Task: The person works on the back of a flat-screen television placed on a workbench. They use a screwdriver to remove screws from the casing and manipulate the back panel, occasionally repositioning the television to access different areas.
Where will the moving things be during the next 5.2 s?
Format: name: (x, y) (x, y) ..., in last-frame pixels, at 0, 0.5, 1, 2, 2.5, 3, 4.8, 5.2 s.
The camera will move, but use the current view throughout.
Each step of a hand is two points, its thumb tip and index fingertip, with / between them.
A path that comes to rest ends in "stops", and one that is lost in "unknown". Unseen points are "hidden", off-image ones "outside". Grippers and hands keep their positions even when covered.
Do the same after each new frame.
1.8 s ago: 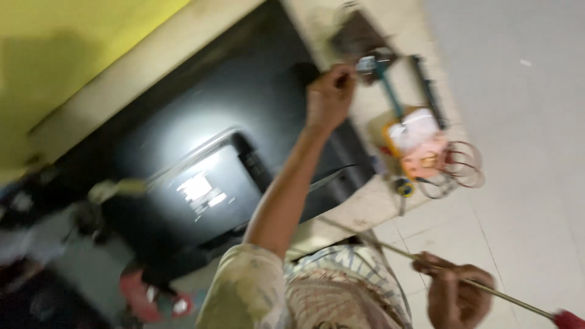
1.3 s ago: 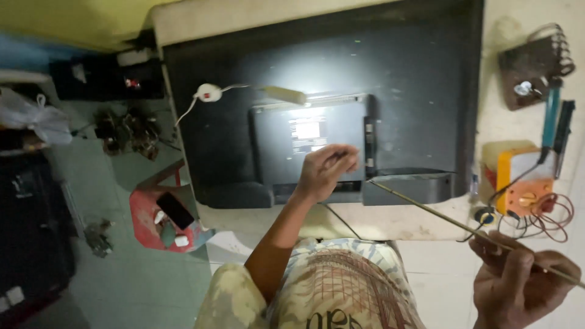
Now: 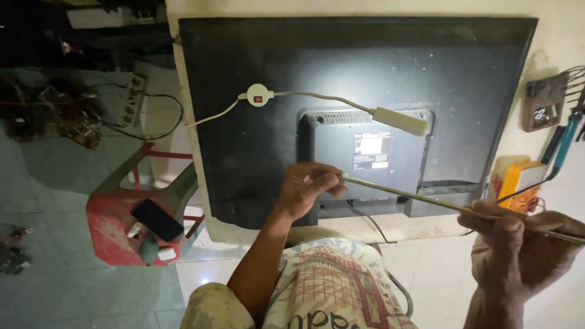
long screwdriver with red handle: (471, 212) (459, 175) (444, 180) (317, 172) (363, 156) outside (511, 250) (407, 273)
left hand: (336, 180)/(342, 175) (323, 156)/(301, 141) (323, 157)/(301, 142) (304, 119)/(307, 120) (266, 122)/(266, 129) (528, 151)/(530, 140) (419, 241)/(422, 229) (281, 284)/(280, 271)
right hand: (510, 208)/(535, 218) (376, 142)/(386, 150) (355, 142)/(365, 148) (346, 160)/(344, 139) (367, 184)/(374, 188) outside outside/(578, 270) (479, 305)/(468, 298)

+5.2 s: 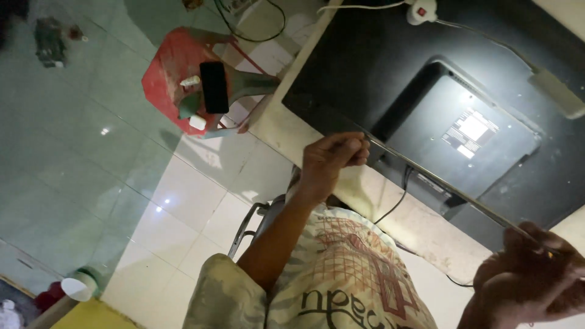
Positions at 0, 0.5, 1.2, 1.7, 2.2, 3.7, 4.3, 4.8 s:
long screwdriver with red handle: (489, 212) (425, 155) (371, 119) (374, 126) (370, 129) (378, 142) (371, 145) (372, 144)
left hand: (356, 147)/(361, 136) (256, 102)/(265, 93) (228, 91)/(245, 87) (287, 114)/(287, 99) (297, 112)/(295, 102) (305, 114)/(284, 97) stops
right hand: (582, 259)/(549, 263) (547, 203)/(517, 187) (417, 134)/(418, 130) (406, 151)/(384, 131) (351, 111)/(365, 108) (334, 116)/(337, 115) (324, 125)/(332, 115) (318, 126)/(317, 111)

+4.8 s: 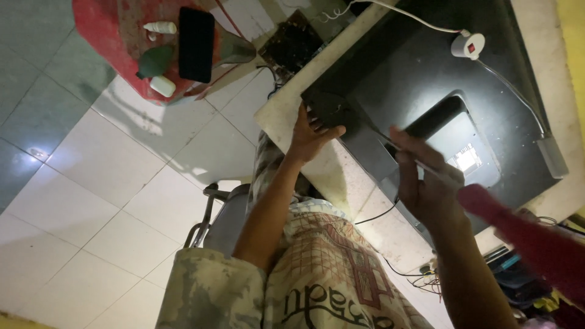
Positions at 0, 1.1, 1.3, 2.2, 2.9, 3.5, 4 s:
long screwdriver with red handle: (471, 197) (415, 162) (390, 170) (396, 168) (436, 172) (447, 167) (467, 186)
left hand: (347, 128)/(311, 96) (382, 143)/(388, 128) (373, 140)/(387, 132) (368, 142)/(387, 129) (309, 104)/(292, 93) (343, 122)/(327, 107) (339, 126)/(332, 108)
right hand: (393, 156)/(401, 142) (374, 166)/(385, 149) (399, 156)/(392, 148) (417, 175)/(411, 173) (412, 181)/(403, 143) (390, 161)/(389, 156) (404, 156)/(409, 154)

